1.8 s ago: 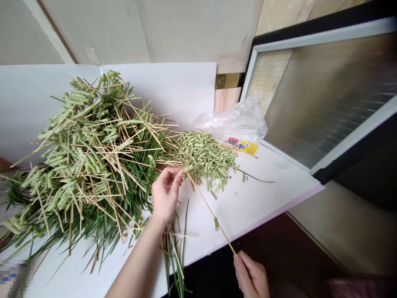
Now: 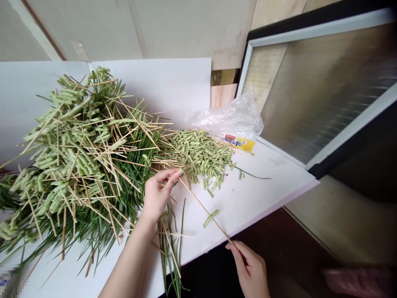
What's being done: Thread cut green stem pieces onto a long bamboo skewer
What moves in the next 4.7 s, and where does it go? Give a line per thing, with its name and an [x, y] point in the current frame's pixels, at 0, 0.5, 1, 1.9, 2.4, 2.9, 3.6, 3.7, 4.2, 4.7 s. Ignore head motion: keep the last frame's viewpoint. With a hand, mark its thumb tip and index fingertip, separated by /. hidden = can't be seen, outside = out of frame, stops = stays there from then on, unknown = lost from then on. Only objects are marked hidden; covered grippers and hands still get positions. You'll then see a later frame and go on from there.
long bamboo skewer: [205, 210] [216, 205] [222, 205] [224, 206] [224, 208] [218, 206] [236, 197] [235, 193] stops
cut green stem piece: [181, 173] [181, 181] [188, 183] [192, 182] [199, 188] [221, 203] [234, 193] [233, 193] stops
cut green stem piece: hidden hidden hidden hidden hidden hidden hidden hidden [193, 161] [200, 201]
left hand: [181, 172]/[181, 171] [183, 183]/[181, 178] [191, 188]/[187, 184] [194, 188]/[190, 184] [202, 192]/[197, 190] [226, 211]/[219, 208] [208, 189]/[209, 184] [199, 181]/[203, 176] [191, 168]/[194, 168] [189, 199]/[192, 197]
right hand: [233, 247]/[227, 249] [254, 228]/[249, 227] [259, 226]/[255, 223] [260, 225]/[253, 227] [261, 227]/[253, 231] [254, 237]/[247, 235] [257, 231]/[249, 231] [257, 230]/[248, 229] stops

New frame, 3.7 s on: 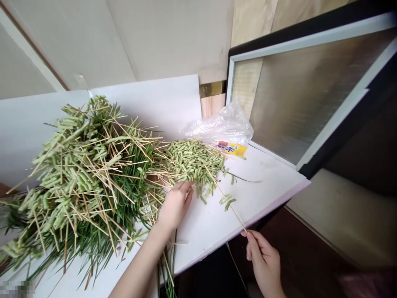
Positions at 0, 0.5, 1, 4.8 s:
cut green stem piece: hidden [186, 170] [193, 209] [209, 206]
left hand: [191, 190]/[195, 184] [184, 178]/[187, 177] [182, 208]/[185, 206] [208, 205]/[204, 213]

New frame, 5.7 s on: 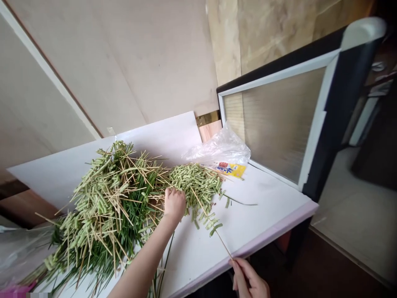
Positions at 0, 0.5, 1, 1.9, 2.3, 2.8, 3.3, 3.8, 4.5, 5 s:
long bamboo skewer: hidden [208, 228] [206, 232] [193, 244] [190, 246] [190, 245] [189, 246] [189, 245] [191, 242] [189, 248]
cut green stem piece: hidden [208, 227] [205, 231] [192, 243] [190, 246] [190, 247] [189, 248] [190, 247] [193, 244] [191, 248]
cut green stem piece: [201, 225] [205, 223] [202, 226] [188, 239] [186, 242] [186, 242] [186, 242] [186, 243] [189, 239] [185, 245]
cut green stem piece: hidden [185, 205] [183, 244] [158, 219] [154, 219] [150, 217] [150, 216] [151, 216] [157, 215] [157, 213]
left hand: [181, 199]/[185, 201] [186, 205]/[187, 205] [175, 255]/[178, 248] [160, 219]/[157, 223] [157, 218]/[155, 228] [155, 215]/[155, 221] [155, 215]/[154, 219] [156, 216]/[155, 219] [160, 218]/[160, 222] [157, 213]/[157, 225]

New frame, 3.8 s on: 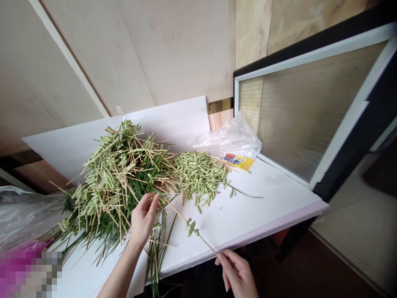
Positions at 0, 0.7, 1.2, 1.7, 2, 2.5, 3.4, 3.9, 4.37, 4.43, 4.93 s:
long bamboo skewer: [190, 226] [193, 224] [190, 229] [190, 230] [191, 230] [191, 233] [189, 233] [204, 220] [219, 203] [219, 201] [222, 203]
cut green stem piece: [191, 228] [195, 225] [192, 229] [192, 231] [194, 232] [195, 236] [193, 235] [204, 220] [221, 206] stops
cut green stem piece: [188, 223] [191, 221] [187, 226] [187, 228] [189, 229] [191, 233] [189, 233] [201, 217] [218, 202] stops
cut green stem piece: [156, 195] [162, 195] [162, 193] [161, 202] [162, 205] [162, 207] [177, 218] [198, 212] [216, 199] [217, 198] [219, 196]
left hand: [161, 196]/[160, 199] [165, 198]/[164, 202] [162, 193]/[161, 204] [161, 203]/[161, 202] [161, 207]/[161, 207] [163, 210]/[162, 209] [179, 222]/[177, 223] [194, 211]/[195, 211] [198, 165]/[199, 164] [199, 164]/[200, 164] [198, 164]/[195, 164]
right hand: [219, 253]/[216, 267] [221, 250]/[216, 258] [218, 252]/[215, 257] [220, 251]/[215, 262] [223, 252]/[217, 255] [224, 252]/[219, 262] [222, 252]/[215, 260] [227, 245]/[218, 253] [240, 241]/[231, 239] stops

